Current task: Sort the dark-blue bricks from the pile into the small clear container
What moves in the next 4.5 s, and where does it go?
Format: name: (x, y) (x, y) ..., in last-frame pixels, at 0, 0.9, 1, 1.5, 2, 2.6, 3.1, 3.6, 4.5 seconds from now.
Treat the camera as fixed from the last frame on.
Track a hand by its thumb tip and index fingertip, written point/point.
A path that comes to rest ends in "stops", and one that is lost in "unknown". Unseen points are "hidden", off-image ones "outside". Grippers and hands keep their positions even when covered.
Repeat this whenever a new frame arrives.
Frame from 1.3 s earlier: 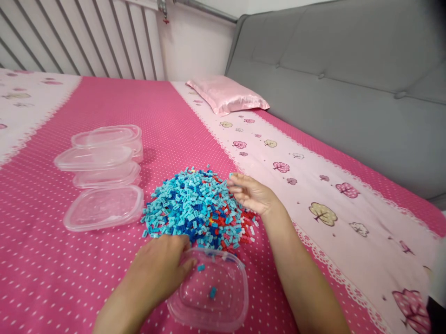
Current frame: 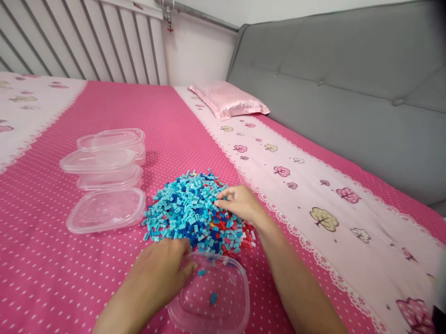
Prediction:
handful of light-blue bricks: hidden (211, 258) (204, 297) hidden hidden hidden hidden hidden hidden
handful of light-blue bricks: hidden hidden hidden hidden hidden (228, 200) (226, 194) (233, 188) (207, 273)
left hand: (190, 261)/(187, 264) (187, 259)/(181, 271) (188, 256)/(183, 270) (194, 249)/(185, 262) (193, 250)/(184, 263) (195, 250)/(184, 262) (194, 244)/(184, 257) (194, 244)/(184, 256) (188, 243)/(182, 256)
right hand: (215, 203)/(218, 202) (180, 297)/(173, 292) (189, 273)/(182, 273) (236, 212)/(230, 201) (229, 211)/(227, 203) (227, 206)/(225, 200) (225, 196)/(225, 192) (234, 184)/(234, 179) (216, 256)/(203, 264)

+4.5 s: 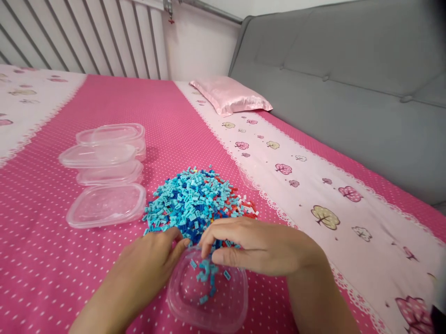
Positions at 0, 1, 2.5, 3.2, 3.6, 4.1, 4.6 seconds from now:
handful of light-blue bricks: hidden hidden (222, 189) (232, 182) (236, 184) (229, 189) (210, 283)
right hand: (216, 253)/(202, 261) (231, 192)/(218, 182) (222, 191)/(215, 184) (231, 178)/(232, 175) (236, 177)/(232, 174) (233, 175)/(219, 178) (212, 220)/(197, 216)

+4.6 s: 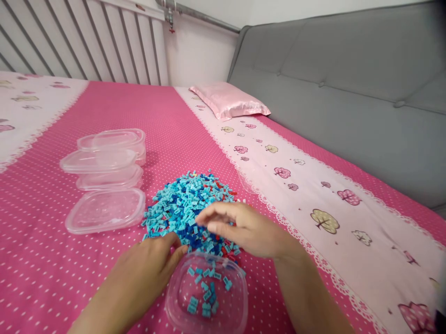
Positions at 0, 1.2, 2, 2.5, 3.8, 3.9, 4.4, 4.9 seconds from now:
handful of light-blue bricks: hidden (213, 193) (226, 189) (220, 209) hidden hidden hidden hidden
handful of light-blue bricks: hidden hidden hidden hidden (215, 192) (216, 192) (235, 192) hidden
right hand: (212, 225)/(197, 221) (212, 194)/(208, 187) (230, 181)/(225, 177) (220, 194)/(205, 202) (212, 198)/(206, 190) (212, 197)/(208, 189) (230, 181)/(230, 179) (220, 193)/(220, 191)

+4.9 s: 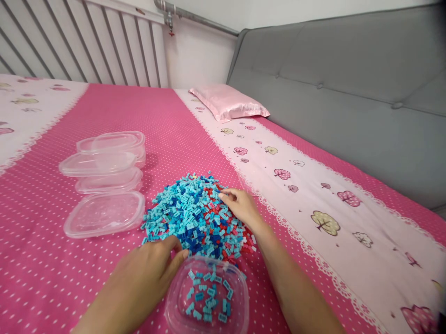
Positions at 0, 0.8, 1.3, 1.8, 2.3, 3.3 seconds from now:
handful of light-blue bricks: hidden hidden hidden hidden (241, 183) (224, 293)
left hand: (187, 248)/(180, 263) (186, 250)/(180, 265) (186, 250)/(180, 267) (187, 249)/(181, 266) (188, 250)/(181, 264) (175, 249)/(171, 257)
right hand: (220, 195)/(220, 194) (229, 191)/(226, 190) (232, 191)/(226, 183) (232, 195)/(229, 193) (240, 181)/(242, 184) (245, 254)/(214, 255)

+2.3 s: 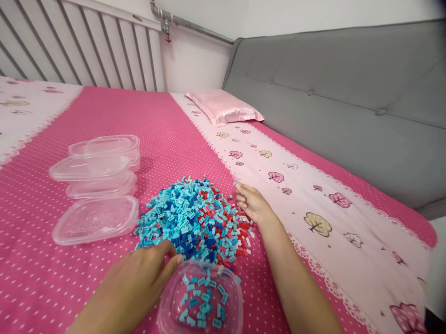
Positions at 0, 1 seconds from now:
handful of light-blue bricks: (236, 186) (216, 297)
left hand: (182, 255)/(176, 270) (169, 254)/(165, 263)
right hand: (235, 185)/(237, 187) (237, 257)/(208, 259)

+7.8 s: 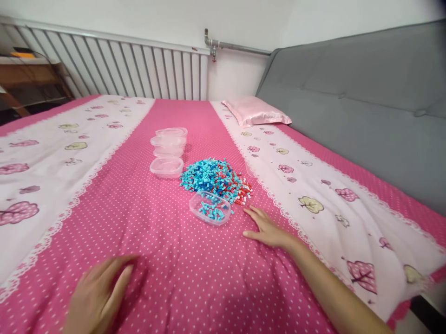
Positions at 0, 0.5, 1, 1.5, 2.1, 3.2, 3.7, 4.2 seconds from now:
left hand: (129, 271)/(134, 258) (206, 180)/(208, 189) (192, 176)/(185, 177) (217, 192)/(214, 178) (212, 194)/(215, 184) (206, 187)/(208, 185) (198, 181)/(199, 177) (193, 175)/(198, 175)
right hand: (243, 233)/(245, 210) (227, 229)/(229, 206) (249, 213)/(249, 204) (241, 202)/(248, 185) (236, 192)/(236, 179) (252, 188)/(253, 186) stops

